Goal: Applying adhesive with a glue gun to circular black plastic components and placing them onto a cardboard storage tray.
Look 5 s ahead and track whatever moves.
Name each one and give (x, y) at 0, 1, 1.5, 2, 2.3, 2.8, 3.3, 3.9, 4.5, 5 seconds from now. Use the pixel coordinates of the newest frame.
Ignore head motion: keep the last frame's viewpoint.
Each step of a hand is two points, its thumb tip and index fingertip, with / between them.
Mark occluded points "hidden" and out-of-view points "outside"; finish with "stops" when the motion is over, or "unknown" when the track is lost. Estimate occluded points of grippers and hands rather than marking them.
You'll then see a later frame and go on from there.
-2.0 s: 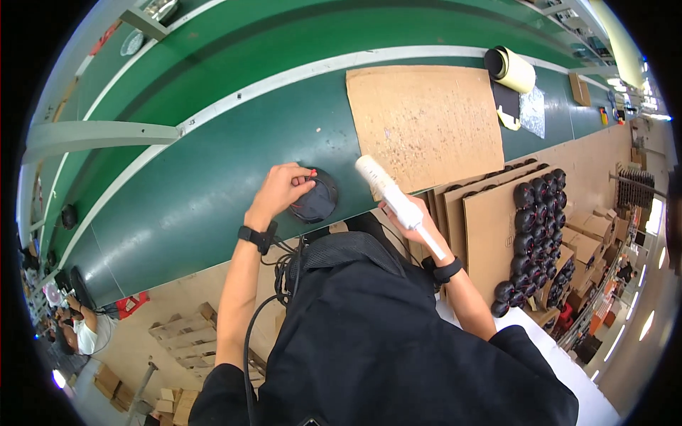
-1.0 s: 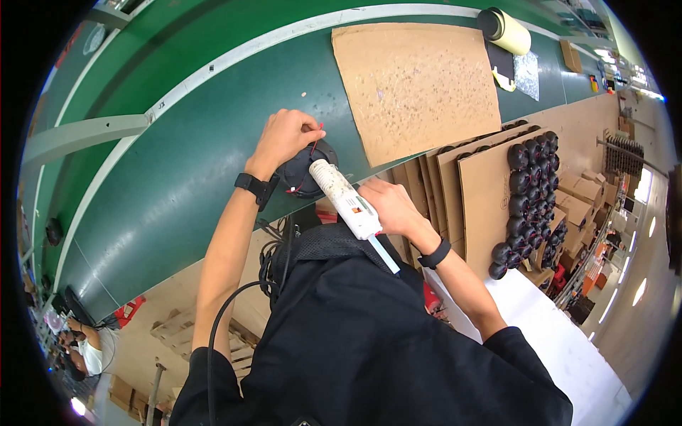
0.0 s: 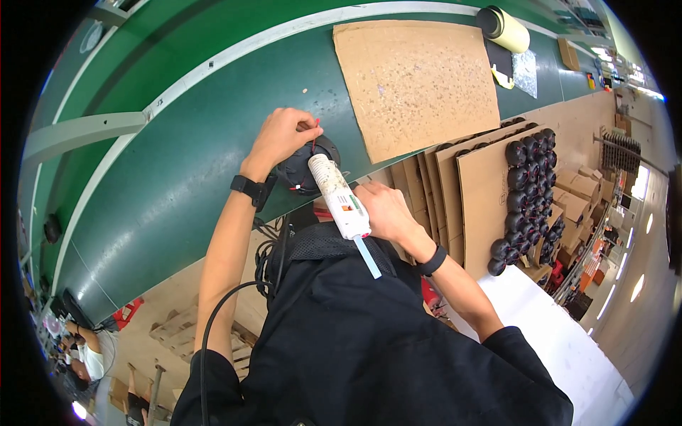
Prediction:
white hot glue gun: (342, 202) (354, 201) (358, 193) (365, 202) (356, 197) (356, 202) (361, 200) (388, 173) (427, 139) (413, 140)
round black plastic component with red wires: (309, 165) (308, 164) (307, 164) (309, 162) (308, 162) (305, 164) (303, 164) (307, 162) (299, 90) (299, 90)
left hand: (320, 131)/(314, 132) (301, 202)/(300, 185) (287, 195)/(292, 185) (300, 145)/(299, 141) (302, 144)/(299, 141) (291, 151)/(289, 149) (278, 190)/(274, 184) (305, 195)/(286, 141) (263, 156)/(245, 132) (92, 224)/(92, 220)
right hand: (351, 218)/(362, 201) (364, 220)/(370, 202) (369, 214)/(373, 195) (381, 215)/(380, 198) (373, 215)/(374, 194) (376, 219)/(376, 197) (378, 216)/(380, 196) (399, 205)/(395, 192) (422, 165)/(420, 155) (398, 161)/(399, 151)

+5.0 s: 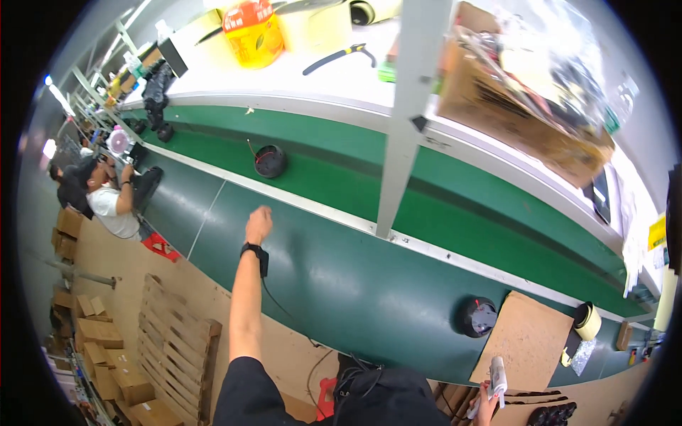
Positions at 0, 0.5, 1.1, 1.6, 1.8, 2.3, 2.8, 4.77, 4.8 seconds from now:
white hot glue gun: (498, 378) (485, 389) (461, 370) (442, 382) (441, 382) (417, 384) (406, 383) (416, 394) (414, 395)
round black plastic component with red wires: (271, 161) (275, 157) (378, 281) (432, 332) (421, 340) (421, 346) (422, 350) (416, 348) (416, 348)
left hand: (268, 210)/(268, 207) (278, 178)/(272, 167) (363, 307)/(362, 298) (410, 321)/(411, 316) (395, 330)/(393, 326) (424, 329)/(420, 325) (424, 332)/(420, 328) (405, 345)/(403, 341) (407, 341)/(405, 338)
right hand: (481, 385)/(485, 380) (470, 393)/(473, 391) (445, 385)/(445, 380) (429, 397)/(435, 388) (431, 397)/(436, 388) (415, 400)/(422, 385) (407, 402)/(415, 387) (415, 408)/(423, 396) (415, 409)/(422, 397)

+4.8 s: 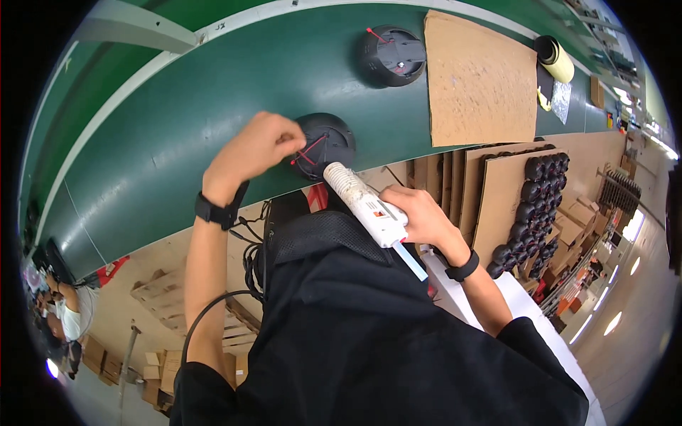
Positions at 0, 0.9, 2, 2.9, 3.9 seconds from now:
white hot glue gun: (369, 209) (360, 208) (410, 185) (461, 82) (461, 82)
round black plastic component with red wires: (392, 56) (392, 56) (392, 56) (394, 57) (512, 239)
round black plastic component with red wires: (322, 146) (323, 145) (322, 145) (277, 117) (397, 122)
left hand: (301, 145)/(297, 142) (304, 126)/(304, 119) (263, 167)/(261, 138) (279, 155)/(247, 96) (366, 147)/(386, 72)
right hand: (382, 228)/(381, 205) (375, 226)/(376, 204) (419, 215)/(413, 195) (397, 96)/(415, 35) (490, 232)/(516, 238)

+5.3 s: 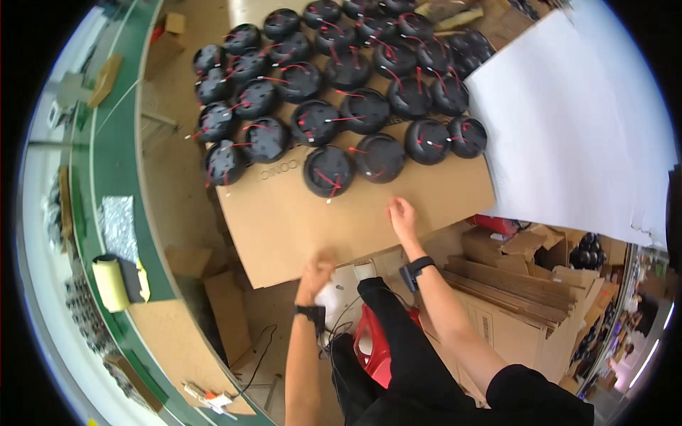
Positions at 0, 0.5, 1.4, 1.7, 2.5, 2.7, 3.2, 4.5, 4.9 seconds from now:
left hand: (329, 262)/(323, 250) (290, 398)/(285, 391) (297, 423)/outside (299, 420)/outside (301, 420)/outside outside outside outside outside
right hand: (387, 202)/(389, 198) (376, 282)/(376, 284) (208, 313)/(207, 304) (210, 322)/(210, 322) (209, 331)/(215, 331) (214, 321)/(214, 314) (232, 387)/(231, 380) outside/(292, 419) (256, 394)/(237, 385)

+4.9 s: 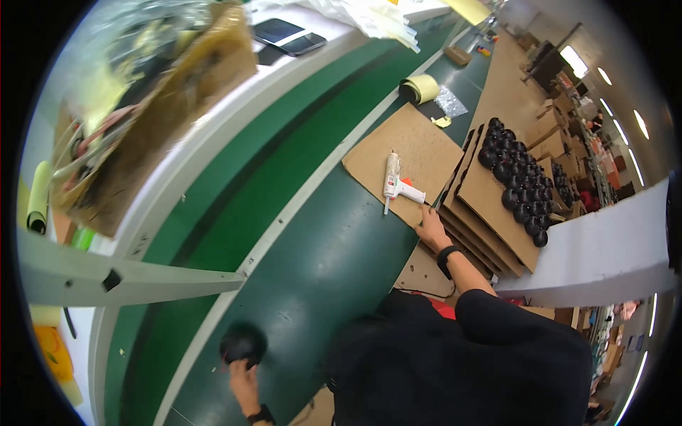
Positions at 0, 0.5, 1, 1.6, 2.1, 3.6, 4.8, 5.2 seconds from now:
white hot glue gun: (395, 182) (395, 179) (400, 231) (391, 265) (390, 267) (399, 269) (397, 267) (393, 251)
round black plastic component with red wires: (243, 346) (351, 266) (357, 271) (356, 272) (356, 271) (357, 270) (356, 273) (352, 275)
left hand: (252, 369)/(244, 362) (336, 297)/(335, 290) (355, 286)/(348, 289) (335, 263)/(334, 268) (334, 271)/(331, 271) (350, 264)/(347, 270) (356, 298)/(354, 301) (345, 303)/(331, 296)
right hand: (413, 227)/(418, 207) (404, 196)/(400, 177) (408, 246)/(398, 241) (403, 271)/(398, 260) (400, 273)/(400, 262) (419, 266)/(413, 255) (419, 265)/(414, 253) (409, 249)/(404, 243)

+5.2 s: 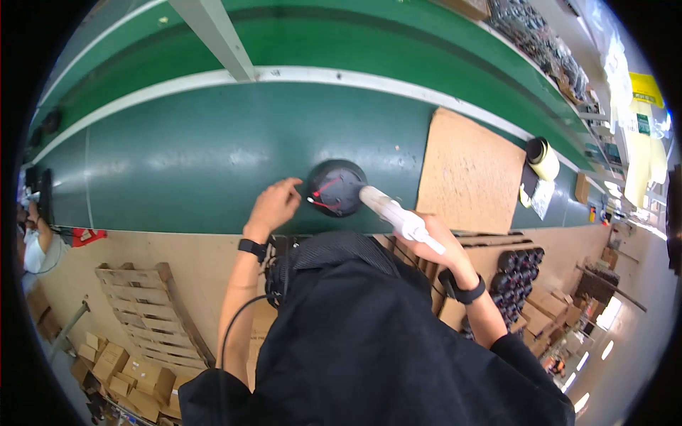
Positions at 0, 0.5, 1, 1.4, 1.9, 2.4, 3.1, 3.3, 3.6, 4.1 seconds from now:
white hot glue gun: (397, 216) (471, 216) (469, 177) (468, 188) stops
round black plastic component with red wires: (338, 187) (360, 162) (354, 139) (349, 150) (372, 181) (487, 293) (490, 291) (494, 289) (494, 289) hidden
left hand: (303, 198)/(302, 179) (354, 192)/(346, 136) (344, 165)/(322, 112) (326, 168)/(327, 114) (342, 185)/(362, 137) (463, 276)/(483, 257) (471, 277)/(483, 263) (470, 272)/(477, 264) (442, 275)/(443, 271) (321, 206)/(286, 177)
right hand: (404, 234)/(406, 224) (456, 228)/(457, 214) (445, 187)/(461, 180) (424, 235)/(439, 228) (351, 303)/(346, 301) (380, 309)/(376, 305) (341, 335)/(338, 329) (364, 332)/(361, 327) (388, 328)/(384, 325) (437, 273)/(430, 275)

